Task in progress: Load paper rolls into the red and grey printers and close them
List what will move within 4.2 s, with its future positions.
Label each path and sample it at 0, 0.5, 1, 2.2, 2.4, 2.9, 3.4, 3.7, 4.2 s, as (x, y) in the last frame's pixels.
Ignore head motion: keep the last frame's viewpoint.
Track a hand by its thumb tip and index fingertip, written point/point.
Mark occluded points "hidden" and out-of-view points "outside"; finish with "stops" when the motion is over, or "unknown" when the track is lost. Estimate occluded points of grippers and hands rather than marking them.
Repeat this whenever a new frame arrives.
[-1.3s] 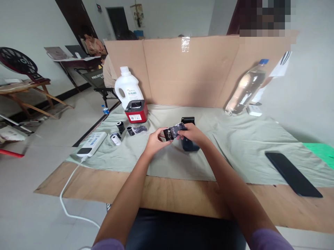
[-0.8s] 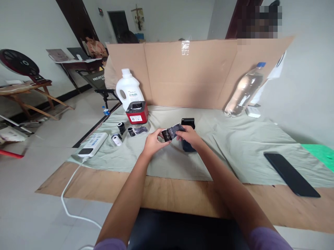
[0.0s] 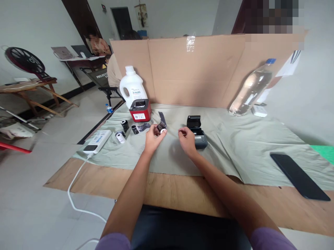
paper roll in black wrapper: (161, 128) (162, 128) (167, 129) (170, 134) (169, 133) (174, 137) (173, 139) (173, 138) (162, 130)
grey printer: (197, 134) (193, 133) (222, 115) (227, 117) stops
left hand: (166, 131)/(161, 128) (169, 132)/(162, 126) (172, 134)/(165, 127) (173, 138)/(169, 129) (173, 138)/(168, 130) (175, 141)/(173, 133) (179, 145)/(176, 134) (174, 137)/(174, 132) (166, 131)/(164, 129)
right hand: (181, 131)/(179, 130) (189, 138)/(200, 128) (216, 119)/(226, 115) (174, 137)/(171, 132) (173, 137)/(171, 132) (173, 133)/(174, 137) (174, 134)/(177, 140) (174, 133)/(177, 139) (176, 129)/(179, 132)

